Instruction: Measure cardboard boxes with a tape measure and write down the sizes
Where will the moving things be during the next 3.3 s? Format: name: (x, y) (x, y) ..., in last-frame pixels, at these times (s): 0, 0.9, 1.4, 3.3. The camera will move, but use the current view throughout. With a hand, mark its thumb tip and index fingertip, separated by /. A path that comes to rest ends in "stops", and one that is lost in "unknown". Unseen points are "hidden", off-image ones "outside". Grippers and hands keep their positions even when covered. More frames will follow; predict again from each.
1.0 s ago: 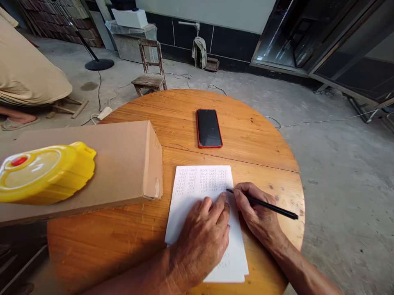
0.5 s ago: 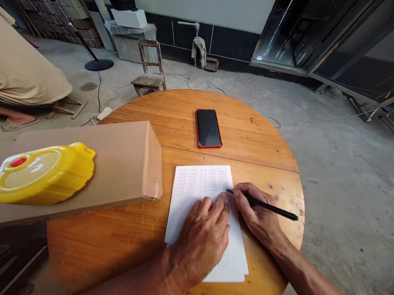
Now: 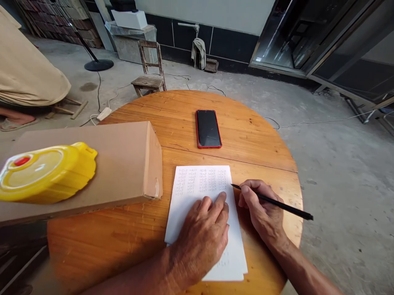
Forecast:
black pen: (272, 202) (249, 199) (252, 217) (231, 217)
left hand: (224, 223)/(229, 205) (227, 226)/(228, 208) (180, 265)/(185, 230) (86, 281)/(92, 259)
right hand: (244, 186)/(242, 191) (238, 188)/(230, 181) (246, 212)/(236, 198) unknown

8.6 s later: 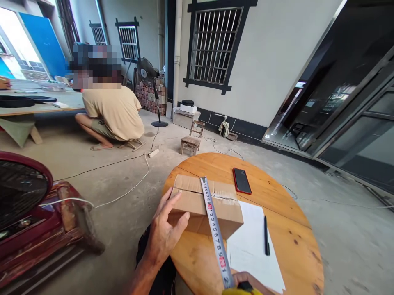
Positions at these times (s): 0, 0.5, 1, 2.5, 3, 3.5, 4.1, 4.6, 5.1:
brown cardboard box: (205, 206) (205, 207) (203, 206) (202, 200) (201, 194) stops
yellow tape measure: hidden outside (262, 266) hidden hidden (231, 277) (199, 190) (195, 176) (195, 176)
black pen: (267, 235) (267, 235) (267, 235) (267, 235) (267, 235) (267, 235) (267, 235) (270, 235) (303, 241)
left hand: (183, 211)/(180, 195) (183, 211)/(181, 195) (179, 218)/(167, 197) (181, 208)/(174, 189) (184, 208)/(181, 201) (205, 259)/(212, 245) (182, 215)/(181, 201) (183, 202)/(176, 185) (225, 264)/(235, 247)

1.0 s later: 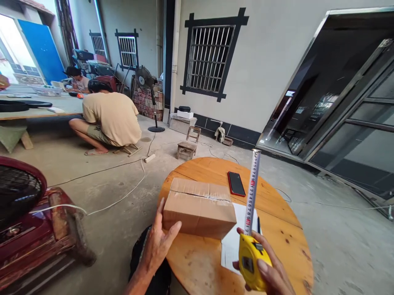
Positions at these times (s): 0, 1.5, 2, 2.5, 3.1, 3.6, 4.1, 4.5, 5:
brown cardboard box: (199, 208) (198, 203) (197, 195) stops
yellow tape measure: (254, 262) hidden hidden (226, 274) (195, 193) (191, 180) stops
black pen: (259, 226) (259, 226) (259, 226) (259, 226) (259, 226) (262, 235) (292, 239) (277, 228) (250, 210)
white paper sheets with notes: (237, 238) (237, 238) (237, 238) (237, 238) (237, 238) (237, 238) (237, 238) (237, 238) (246, 243)
left hand: (176, 220)/(164, 200) (177, 210)/(171, 192) (180, 208)/(178, 203) (200, 256)/(207, 243) (178, 216)/(178, 203) (179, 204)/(173, 187) (220, 265)/(230, 248) (226, 272)/(233, 258) (229, 274)/(236, 263)

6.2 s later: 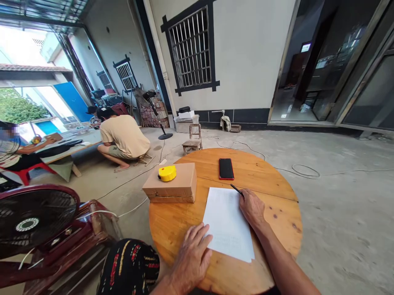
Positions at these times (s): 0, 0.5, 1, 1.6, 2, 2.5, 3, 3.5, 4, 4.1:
black pen: (238, 191) (210, 191) (267, 188) (236, 201) (232, 204) (223, 199) (225, 203) stops
left hand: (204, 250)/(213, 241) (209, 251)/(213, 239) (204, 248)/(212, 238) (209, 249)/(216, 238) (206, 227)/(212, 221) (208, 224)/(213, 219) (210, 223)/(214, 214) (209, 222)/(213, 211) (209, 223)/(212, 211) (209, 224)/(211, 206)
right hand: (242, 195)/(238, 193) (219, 195)/(213, 193) (264, 192)/(261, 199) (233, 199)/(230, 205) (227, 203)/(226, 209) (214, 198)/(215, 202) (214, 201)/(214, 205) stops

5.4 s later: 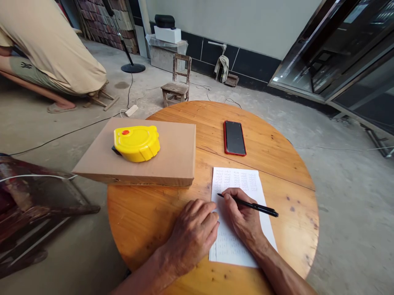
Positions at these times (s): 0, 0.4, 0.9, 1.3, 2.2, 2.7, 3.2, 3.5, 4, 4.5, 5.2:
left hand: (212, 219)/(216, 223) (213, 219)/(221, 217) (213, 219)/(219, 220) (213, 219)/(221, 215) (214, 219)/(220, 217) (214, 219)/(221, 213) (214, 217)/(220, 212) (214, 218)/(220, 213) (214, 218)/(220, 214) stops

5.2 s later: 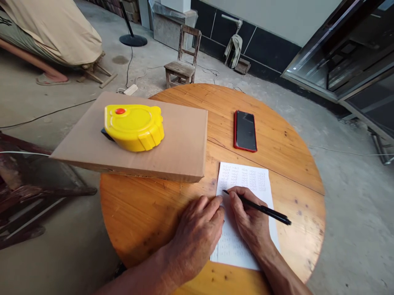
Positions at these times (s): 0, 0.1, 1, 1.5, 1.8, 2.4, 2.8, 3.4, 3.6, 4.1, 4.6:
black pen: (257, 206) (258, 207) (262, 208) (259, 208) (259, 208) (264, 206) (262, 207) (261, 207) (261, 207) (274, 209) (278, 209)
right hand: (231, 193)/(228, 196) (232, 193)/(228, 196) (235, 193)/(231, 197) (233, 194)/(230, 198) (234, 194)/(230, 197) (237, 193)/(233, 195) (235, 192)/(231, 195) (235, 193)/(231, 197) (235, 193)/(231, 196) (244, 191)/(239, 194) (256, 189)/(252, 180)

